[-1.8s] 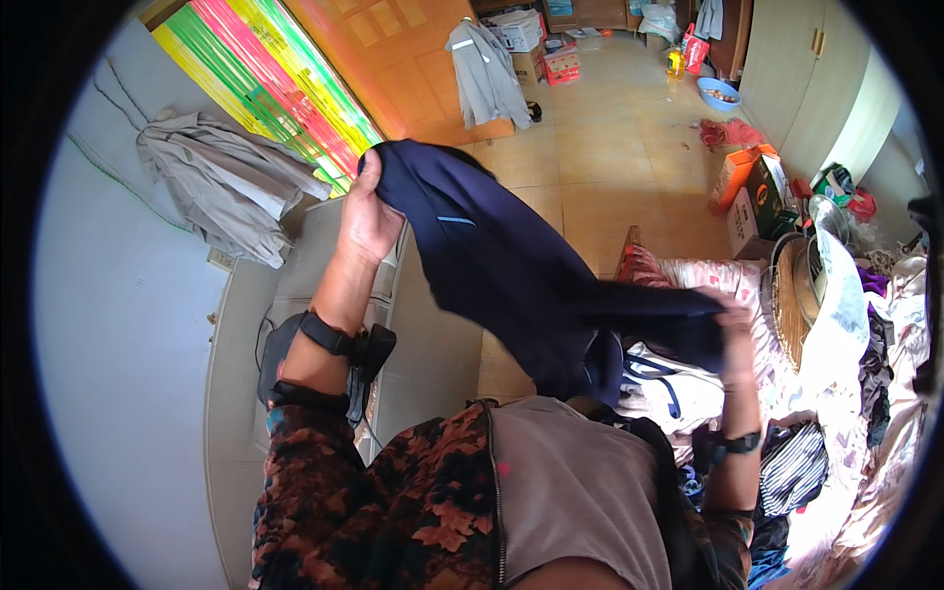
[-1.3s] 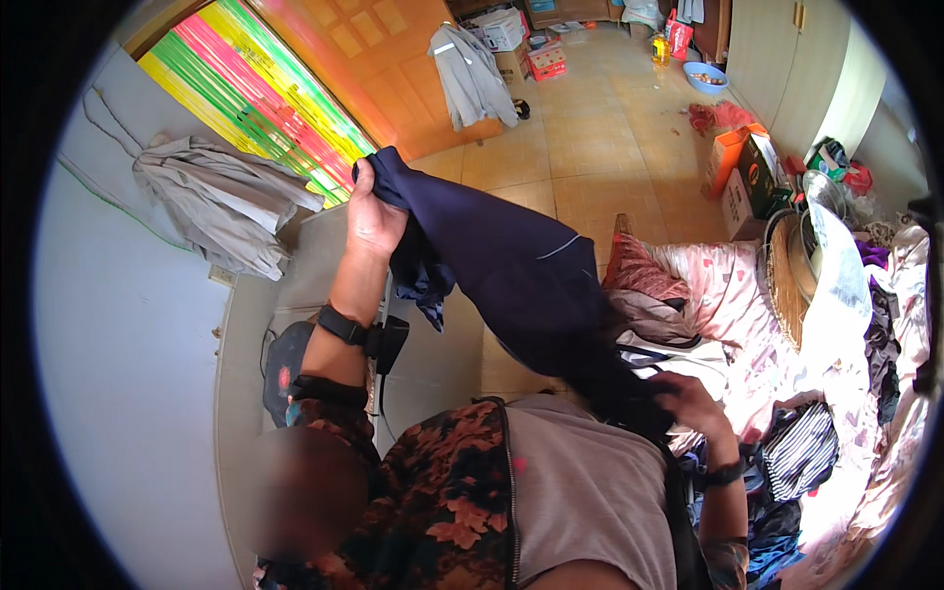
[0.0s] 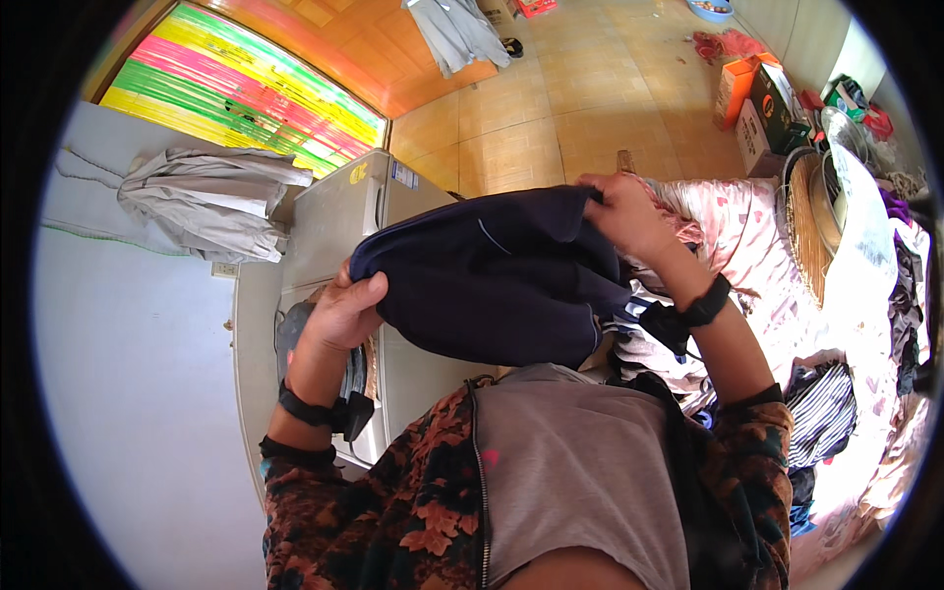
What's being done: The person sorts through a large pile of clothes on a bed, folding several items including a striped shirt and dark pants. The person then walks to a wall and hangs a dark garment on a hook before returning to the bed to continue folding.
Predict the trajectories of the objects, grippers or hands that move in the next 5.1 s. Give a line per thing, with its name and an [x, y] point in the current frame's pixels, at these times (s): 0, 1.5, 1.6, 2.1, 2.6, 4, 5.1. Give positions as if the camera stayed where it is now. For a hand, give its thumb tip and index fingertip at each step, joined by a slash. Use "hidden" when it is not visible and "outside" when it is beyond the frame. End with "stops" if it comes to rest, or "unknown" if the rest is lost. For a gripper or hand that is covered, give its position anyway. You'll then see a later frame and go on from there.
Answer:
navy jacket with light blue piping: [487, 280] [484, 292] [507, 289] [475, 179] [451, 95] outside outside
left hand: [375, 283]/[397, 243] [485, 279]/[497, 269] [517, 299]/[522, 296] [461, 173]/[470, 162] [442, 132]/[451, 122] outside outside
right hand: [576, 202]/[581, 192] [592, 245]/[580, 185] [567, 269]/[549, 168] [487, 154]/[482, 144] [463, 66]/[447, 59] outside outside

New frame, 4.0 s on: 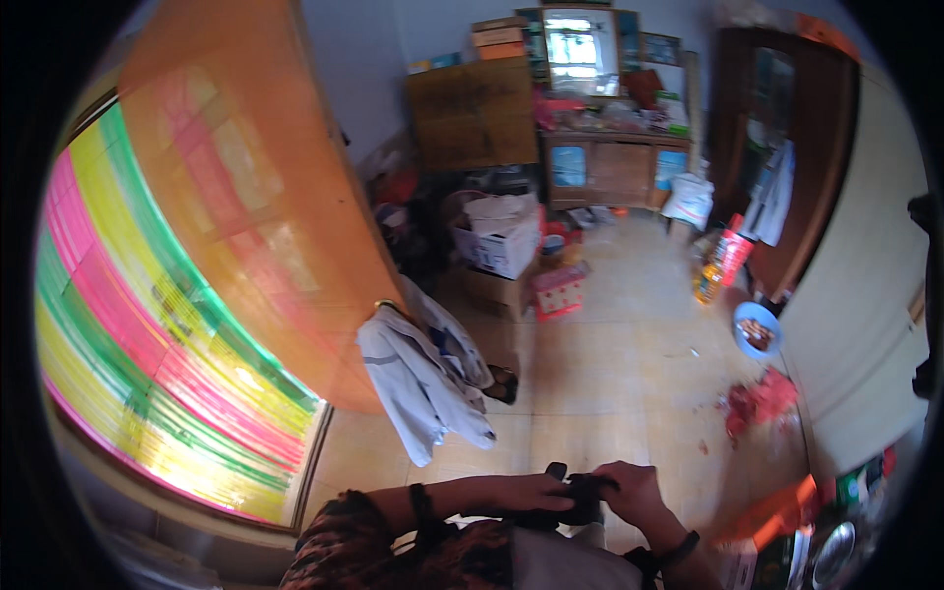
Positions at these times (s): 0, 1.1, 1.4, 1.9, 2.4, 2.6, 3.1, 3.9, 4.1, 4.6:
navy jacket with light blue piping: [575, 499] [515, 251] [505, 235] [493, 225] [477, 226] [464, 230] [419, 203] [390, 183] [370, 196] [359, 192]
left hand: [571, 510]/[572, 506] [493, 247]/[500, 256] [490, 236]/[489, 243] [486, 233]/[483, 243] [477, 239]/[475, 242] [466, 242]/[465, 246] [411, 206]/[406, 214] [399, 198]/[396, 199] [378, 193]/[367, 202] [371, 181]/[361, 190]
right hand: [600, 485]/[596, 475] [520, 232]/[515, 237] [516, 221]/[510, 231] [493, 211]/[488, 221] [496, 210]/[491, 222] [480, 211]/[475, 223] [420, 193]/[416, 204] [375, 172]/[371, 177] [373, 192]/[368, 195] [375, 192]/[355, 198]

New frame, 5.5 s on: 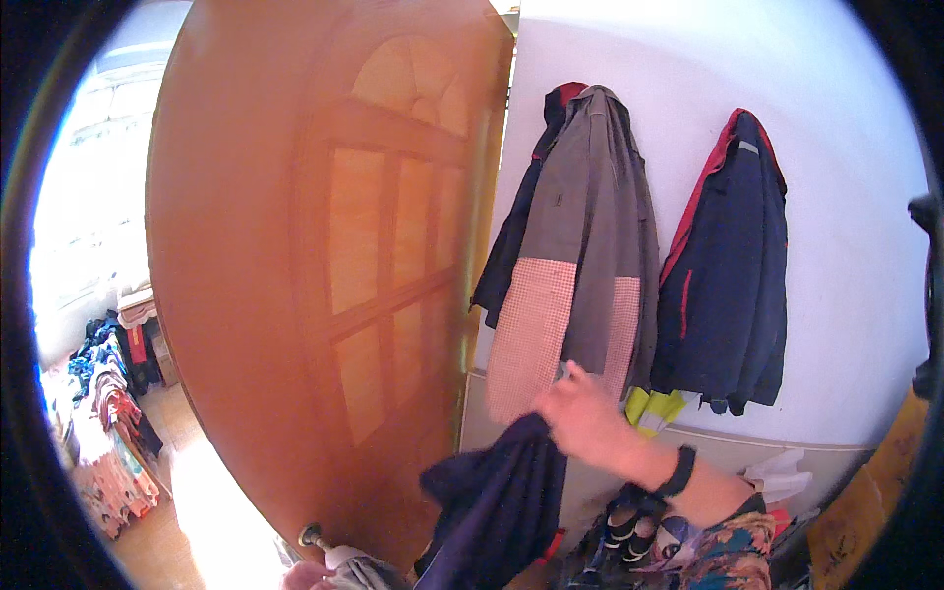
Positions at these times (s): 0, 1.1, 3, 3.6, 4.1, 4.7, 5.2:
navy jacket with light blue piping: [494, 509] [648, 312] [597, 264] [597, 281] [594, 288] [601, 294] [596, 296]
left hand: [328, 582]/[330, 570] outside outside outside outside outside outside
right hand: [542, 420]/[536, 405] [705, 65]/[722, 75] [605, 77]/[625, 60] [595, 97]/[605, 77] [599, 104]/[612, 79] [611, 105]/[635, 84] [599, 108]/[620, 86]

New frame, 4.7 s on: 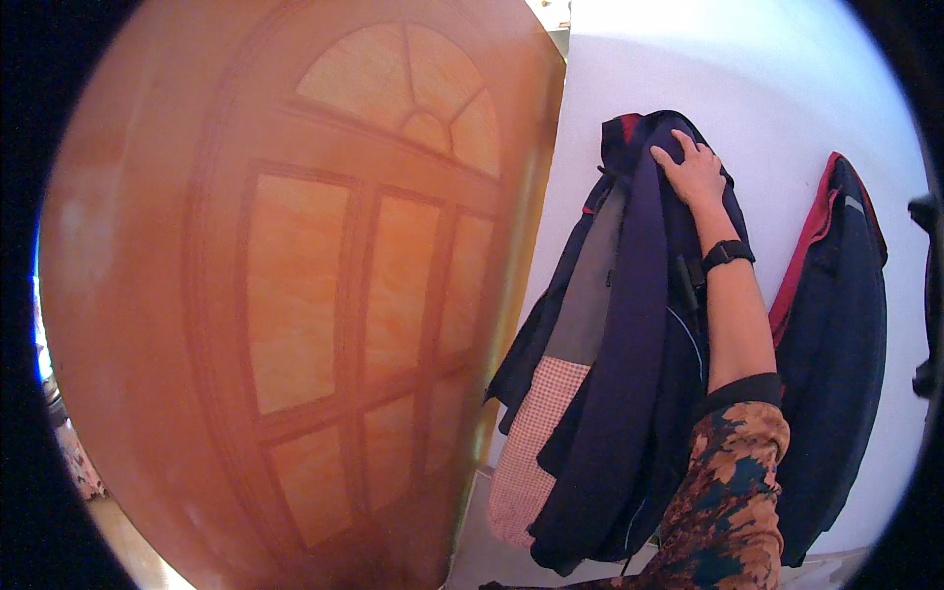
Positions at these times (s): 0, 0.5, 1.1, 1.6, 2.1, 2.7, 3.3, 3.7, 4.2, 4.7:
navy jacket with light blue piping: [637, 347] [631, 349] [624, 361] [624, 361] hidden hidden hidden hidden hidden hidden
right hand: [656, 152]/[679, 132] [644, 155]/[665, 135] [656, 199]/[669, 172] [388, 558]/[367, 534] [372, 549]/[356, 548] outside unknown

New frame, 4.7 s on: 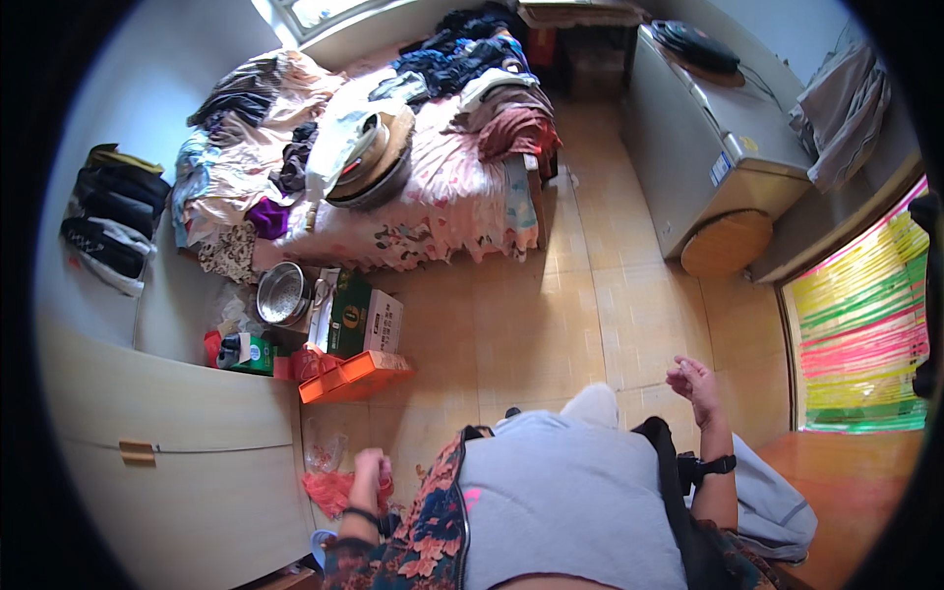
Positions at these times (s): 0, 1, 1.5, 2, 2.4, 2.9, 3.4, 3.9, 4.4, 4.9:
white garment with navy trim: [494, 86] [494, 86] [494, 86] [494, 86] [496, 85] [488, 65] [488, 75] [491, 72] [466, 62] [481, 92]
pinkish-beige long-sleeved top: [506, 108] [506, 108] [506, 108] [506, 108] [506, 108] [506, 108] [499, 101] [496, 53] [497, 84] [497, 97]
left hand: [381, 453]/[380, 458] [486, 151]/[488, 155] [524, 146]/[505, 139] [526, 144]/[512, 146] [523, 98]/[518, 106] [478, 77]/[471, 86] [504, 90]/[491, 100] [517, 94]/[513, 95] [506, 76]/[486, 91] [530, 98]/[516, 108]
right hand: [684, 363]/[676, 360] [682, 173]/[678, 178] [685, 146]/[682, 154] [668, 103]/[665, 110] [634, 83]/[632, 90] [563, 61]/[563, 69] [509, 89]/[508, 93] [525, 50]/[527, 54] [513, 81]/[510, 87] [497, 80]/[497, 86]

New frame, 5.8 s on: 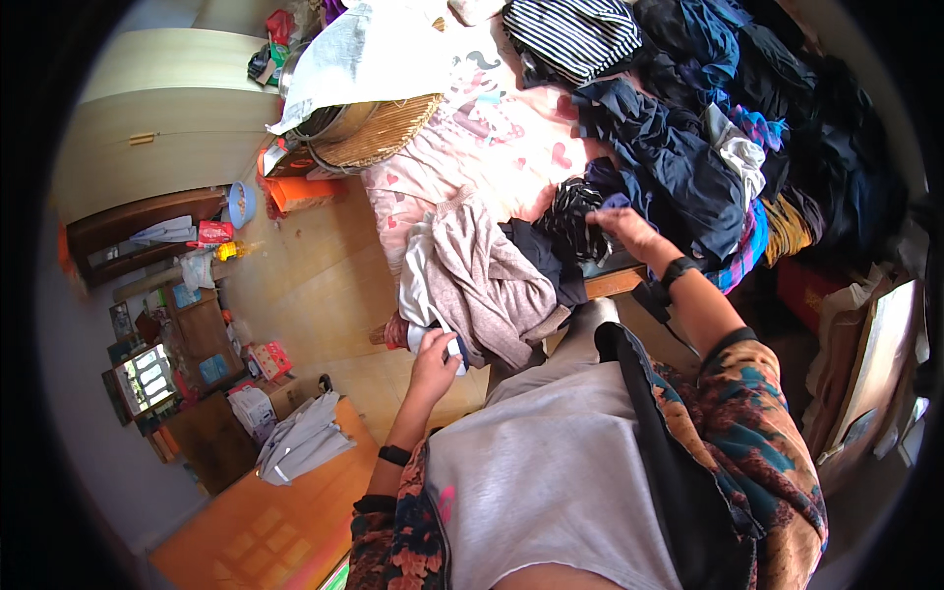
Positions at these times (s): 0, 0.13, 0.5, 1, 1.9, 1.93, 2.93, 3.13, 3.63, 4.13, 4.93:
white garment with navy trim: [419, 283] [417, 287] [404, 444] stops
black garment with white streaks: [575, 217] [575, 203] [563, 170] [443, 337] [454, 311] [456, 330] [399, 345] [427, 415] [470, 329] [436, 249] [520, 318]
left hand: [459, 356]/[454, 335] [454, 345]/[449, 324] [466, 318]/[462, 293] [402, 339]/[430, 303] [282, 327]/[330, 295] [288, 324]/[336, 291] [280, 409]/[282, 353] [380, 446]/[391, 409] [356, 357]/[352, 331] [198, 262]/[182, 257] [308, 295]/[305, 282]
right hand: [596, 220]/[587, 221] [620, 177]/[601, 182] [621, 165]/[598, 179] [441, 300]/[422, 257] [643, 180]/[626, 175] [647, 174]/[630, 173] [609, 213]/[596, 211] [541, 267]/[525, 229] [609, 197]/[598, 168] unknown

